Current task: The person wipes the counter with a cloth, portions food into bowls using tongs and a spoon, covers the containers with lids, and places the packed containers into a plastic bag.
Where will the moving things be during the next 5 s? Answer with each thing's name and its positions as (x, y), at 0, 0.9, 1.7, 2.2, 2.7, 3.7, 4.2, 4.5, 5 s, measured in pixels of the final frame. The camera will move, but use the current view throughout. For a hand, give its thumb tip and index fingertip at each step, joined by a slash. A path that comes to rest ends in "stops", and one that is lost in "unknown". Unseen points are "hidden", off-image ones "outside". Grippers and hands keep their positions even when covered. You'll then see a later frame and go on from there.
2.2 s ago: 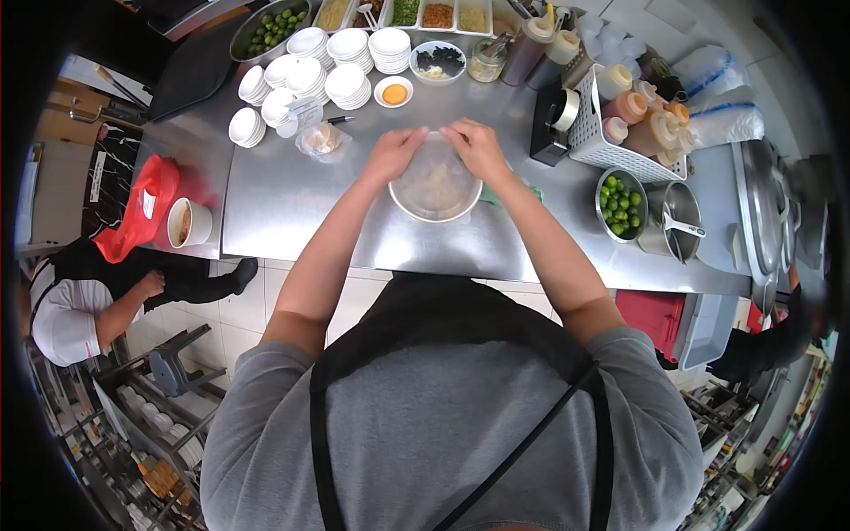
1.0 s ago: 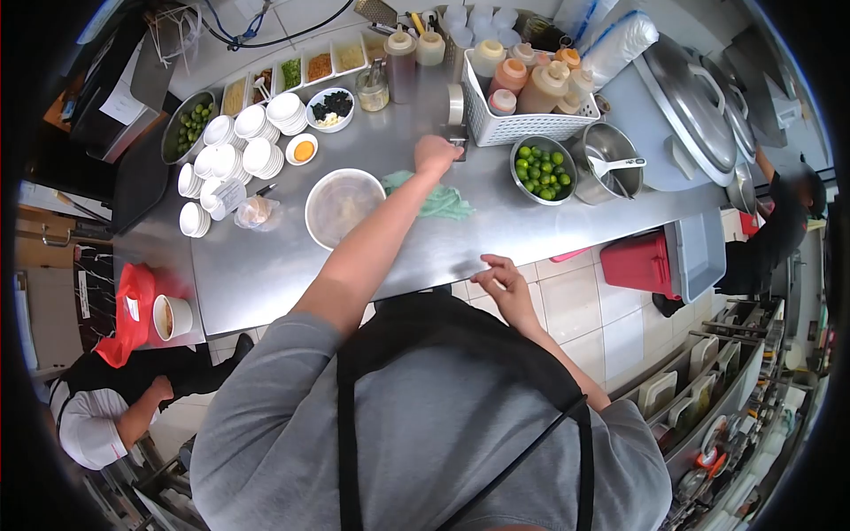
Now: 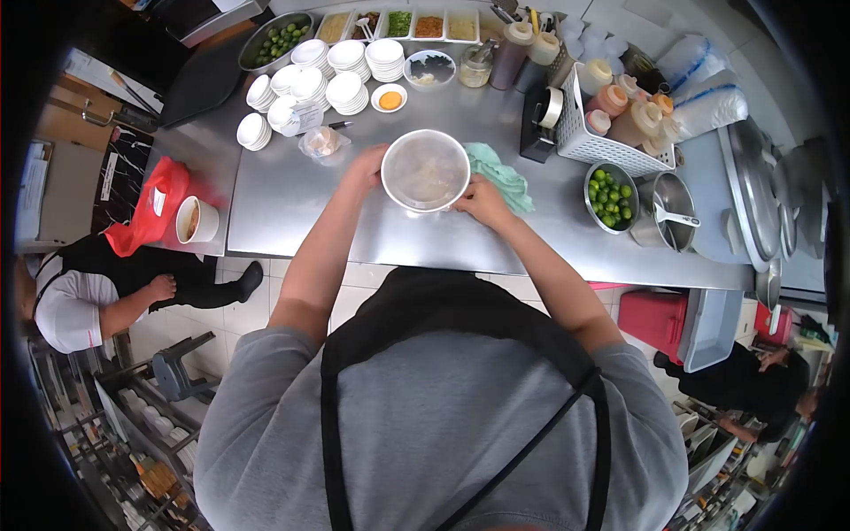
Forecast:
large white tub with clear lid: (425, 170) (418, 171) (439, 173) (439, 173) (417, 171) (386, 121) stops
small white paper bowl of food: (197, 220) (197, 220) (197, 220) (197, 220) (197, 220) (200, 218) (200, 224) (325, 211) (458, 211)
green cloth: (498, 174) (498, 174) (498, 174) (498, 174) (498, 174) (480, 174) (501, 195) (523, 190) (497, 203)
strip of clear tape: hidden hidden (547, 189) (495, 195) (413, 179) hidden hidden hidden hidden
left hand: (399, 147)/(405, 148) (383, 154)/(385, 156) (544, 136)/(545, 146) (476, 94)/(473, 94) (400, 141)/(402, 144) (177, 204)/(172, 206) (179, 226)/(174, 222) (299, 193)/(303, 182) (458, 183)/(458, 178)
right hand: (454, 206)/(457, 201) (461, 198)/(462, 190) (550, 239)/(546, 235) (511, 254)/(508, 253) (434, 210)/(444, 212) (438, 168)/(438, 157) (520, 191)/(524, 198) (540, 171)/(541, 171) (492, 195)/(480, 191)

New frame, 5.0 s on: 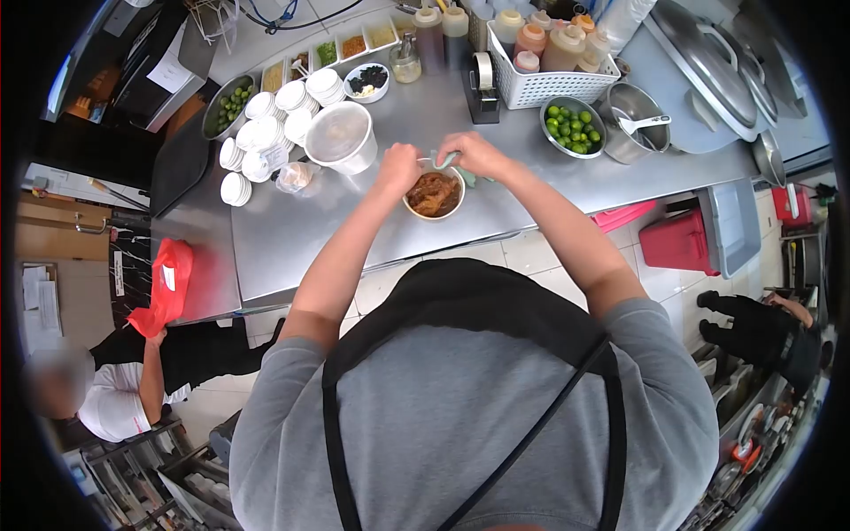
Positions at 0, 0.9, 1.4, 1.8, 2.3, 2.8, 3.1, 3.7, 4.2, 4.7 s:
small white paper bowl of food: (433, 191) (433, 169) (427, 145) (354, 187) (368, 181) (397, 175) (405, 169) stops
green cloth: (465, 170) (473, 172) (465, 196) (493, 150) (471, 181) (597, 184) (489, 149) stops
left hand: (420, 164)/(419, 160) (412, 178)/(418, 173) (413, 166)/(417, 160) (336, 210)/(344, 201) (344, 200)/(354, 188) (370, 189)/(380, 181) (381, 181)/(388, 172) (394, 111)/(392, 123) (433, 98)/(431, 105) (402, 165)/(413, 186)
right hand: (453, 161)/(440, 162) (477, 173)/(467, 157) (485, 181)/(477, 168) (462, 166)/(484, 140) (481, 201)/(459, 185) (598, 178)/(611, 173) (583, 82)/(587, 70) unknown

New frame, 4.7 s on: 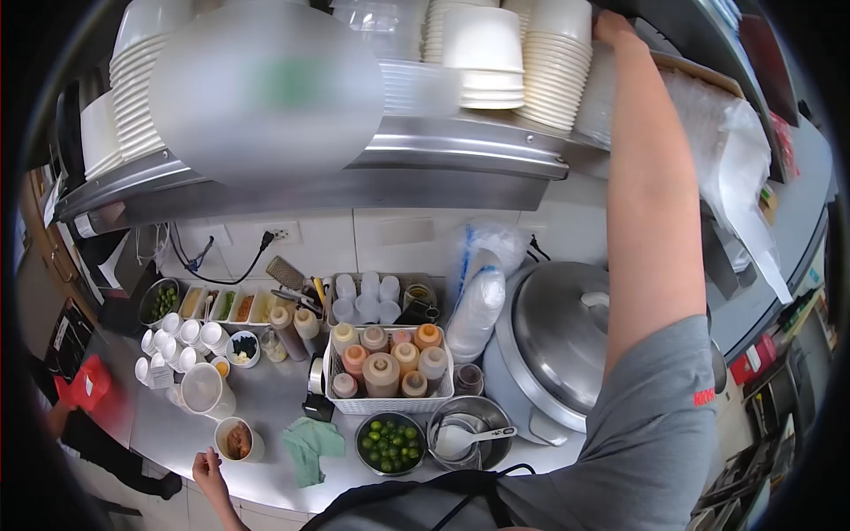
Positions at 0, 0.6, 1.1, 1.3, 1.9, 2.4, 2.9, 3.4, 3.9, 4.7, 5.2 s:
small white paper bowl of food: (238, 439) (238, 439) (238, 439) (238, 439) (227, 443) (228, 444) (210, 445) (210, 445) (210, 445) (236, 448) (241, 452)
small clear plastic lid: hidden hidden hidden (278, 410) (198, 443) (214, 443) (210, 444) (210, 444) (210, 444) (236, 447) (242, 451)
strip of clear tape: hidden hidden hidden hidden hidden hidden (306, 408) (297, 450) (246, 442) (249, 447) hidden
left hand: (207, 447)/(217, 462) (217, 428)/(221, 430) unknown
right hand: (598, 23)/(602, 24) outside unknown

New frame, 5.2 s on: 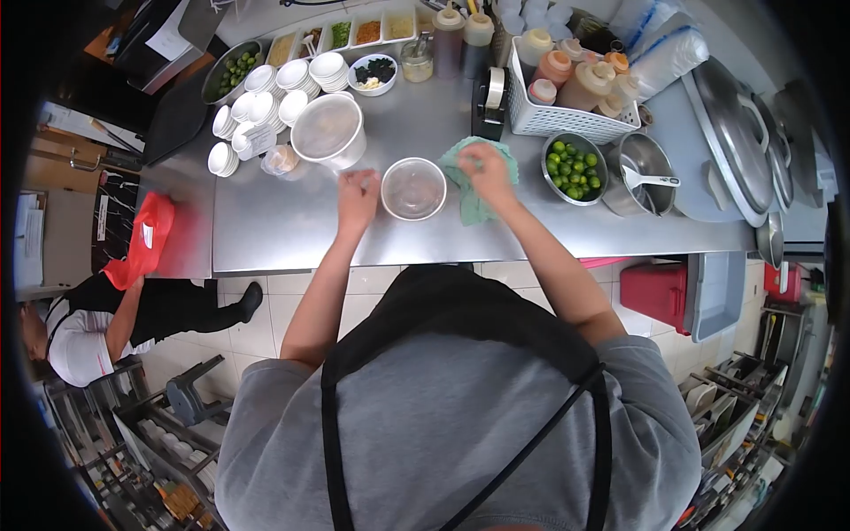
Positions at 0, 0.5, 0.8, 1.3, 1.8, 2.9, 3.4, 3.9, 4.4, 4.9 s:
small white paper bowl of food: (413, 190) (413, 190) (413, 190) (413, 190) (412, 192) (293, 251) (164, 228) (100, 247) (119, 249) (130, 234)
small clear plastic lid: (413, 189) (413, 189) (413, 189) (413, 189) (411, 191) (294, 245) (165, 220) (100, 241) (119, 248) (130, 233)
red plastic bag: (145, 239) (145, 239) (145, 239) (145, 239) (145, 239) (132, 268) (141, 243) (133, 259) (126, 244) (124, 247)
strip of clear tape: hidden (493, 129) (492, 189) (418, 187) (412, 193) hidden hidden hidden hidden hidden
left hand: (381, 174)/(383, 177) (485, 122)/(491, 127) (493, 127)/(489, 133) (398, 138)/(394, 139) (394, 174)/(393, 172) (149, 289)/(149, 288) (132, 247)/(124, 247) (113, 231)/(112, 231) (104, 224)/(103, 222) (137, 252)/(137, 249)
right hand: (466, 159)/(467, 154) (503, 130)/(496, 128) (495, 242)/(493, 238) (438, 237)/(445, 238) (433, 216)/(435, 202) (318, 241)/(321, 228) (176, 213)/(179, 199) (103, 231)/(106, 223) (123, 239)/(125, 234) (130, 228)/(136, 215)

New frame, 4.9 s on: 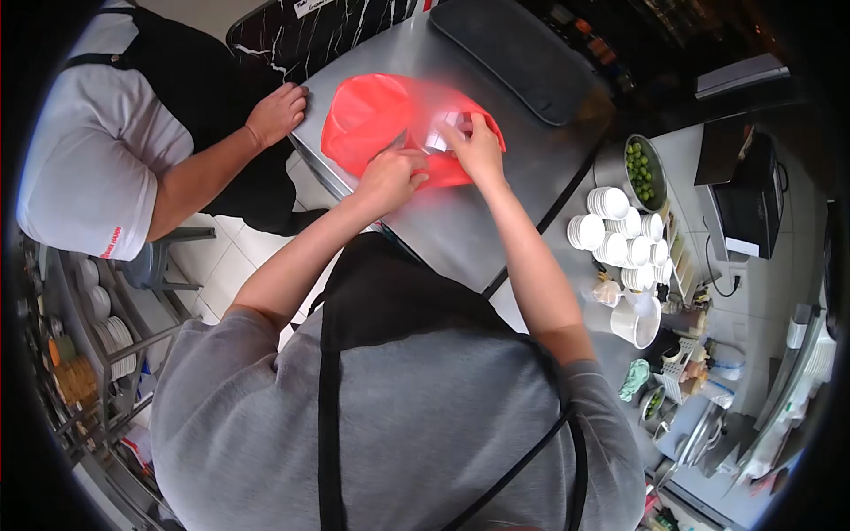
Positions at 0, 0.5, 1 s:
white paper receipt: (444, 134) (468, 171) (467, 171)
left hand: (423, 173)/(423, 167) (439, 184)/(431, 176) (417, 166)/(407, 139)
right hand: (446, 127)/(462, 120) (483, 187)/(488, 185) (483, 188)/(489, 187)

